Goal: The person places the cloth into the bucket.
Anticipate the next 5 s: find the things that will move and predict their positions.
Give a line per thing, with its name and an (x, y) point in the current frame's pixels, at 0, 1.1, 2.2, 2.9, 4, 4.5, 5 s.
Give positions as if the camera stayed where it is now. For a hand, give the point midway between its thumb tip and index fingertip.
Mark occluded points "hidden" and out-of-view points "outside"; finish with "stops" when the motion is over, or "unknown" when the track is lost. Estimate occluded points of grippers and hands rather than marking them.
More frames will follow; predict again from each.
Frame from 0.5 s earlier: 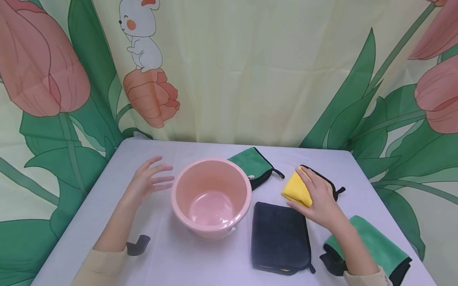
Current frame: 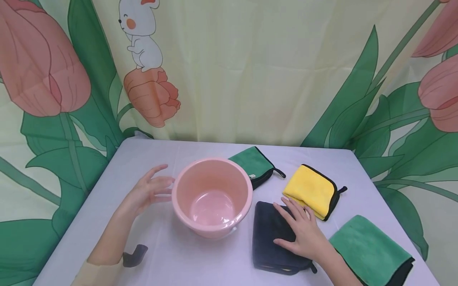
dark gray cloth: (281, 236) (282, 233) (289, 216) (284, 179) (226, 176) (211, 186) (208, 189)
left hand: (171, 172) (178, 181) stops
right hand: (277, 224) (278, 243) (288, 227) (285, 191) (229, 192) (214, 200) (206, 204)

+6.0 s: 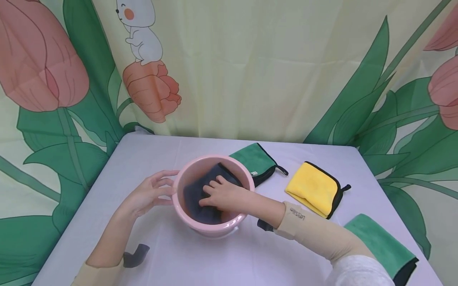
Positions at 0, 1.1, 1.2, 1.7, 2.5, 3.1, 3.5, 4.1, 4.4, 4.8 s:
green cloth with black trim: (255, 162) (255, 162) (255, 162) (255, 162) (255, 159) (255, 159) (255, 158) (257, 153) (256, 145) (254, 139)
right hand: (208, 210) (219, 166) (228, 155) (245, 156) (248, 171) (249, 169) (253, 165) (262, 157) (266, 151) (267, 147)

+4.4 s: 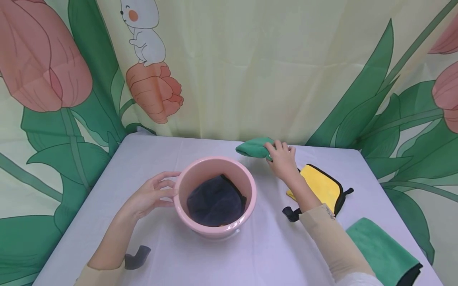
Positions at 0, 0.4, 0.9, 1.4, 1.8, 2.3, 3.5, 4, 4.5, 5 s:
green cloth with black trim: (260, 149) (260, 143) (250, 149) (232, 167) (222, 177) (214, 183) (210, 193) (210, 195) (210, 196) (214, 197)
right hand: (268, 153) (269, 149) (262, 158) (245, 176) (233, 188) (220, 196) (213, 206) (215, 210) (213, 214) (212, 197)

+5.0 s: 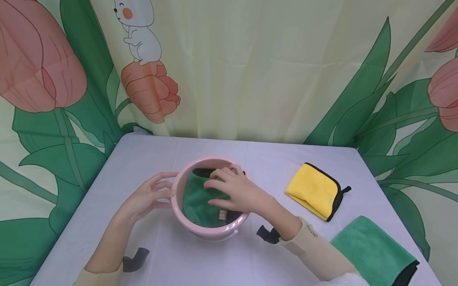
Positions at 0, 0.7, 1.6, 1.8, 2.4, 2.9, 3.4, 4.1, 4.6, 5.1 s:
yellow cloth with black trim: (313, 191) (313, 191) (313, 191) (313, 191) (313, 189) (314, 189) (317, 187) (318, 184) (315, 175) (304, 162)
right hand: (210, 197) (279, 162) (305, 176) (304, 179) (301, 184) (301, 186) (306, 185) (309, 180) (308, 170) (295, 160)

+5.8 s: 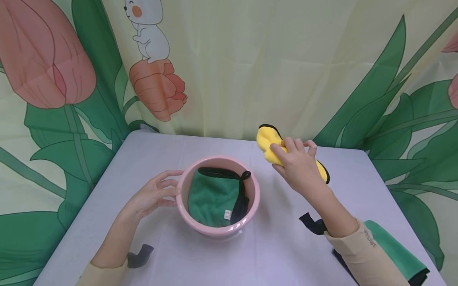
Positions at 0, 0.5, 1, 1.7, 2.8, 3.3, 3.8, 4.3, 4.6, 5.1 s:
yellow cloth with black trim: (288, 154) (257, 162) (239, 171) (228, 178) (220, 194) stops
right hand: (277, 156) (243, 172) (225, 186) (215, 202) (206, 214) (208, 216) (209, 218) (234, 187) (283, 180) (340, 208)

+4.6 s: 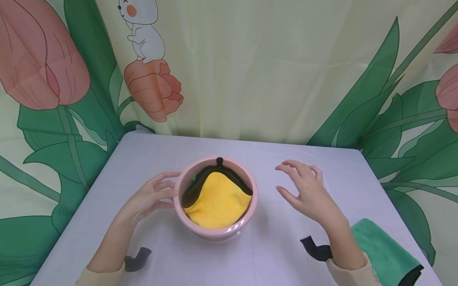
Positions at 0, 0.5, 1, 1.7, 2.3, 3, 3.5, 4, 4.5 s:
green cloth with black trim: (380, 254) (380, 254) (380, 254) (377, 253) (382, 252) (382, 245) (371, 218) (341, 187) (299, 173)
right hand: (280, 181) (337, 208) (354, 233) (355, 248) (363, 248) (374, 234) (359, 210) (329, 185) (287, 177)

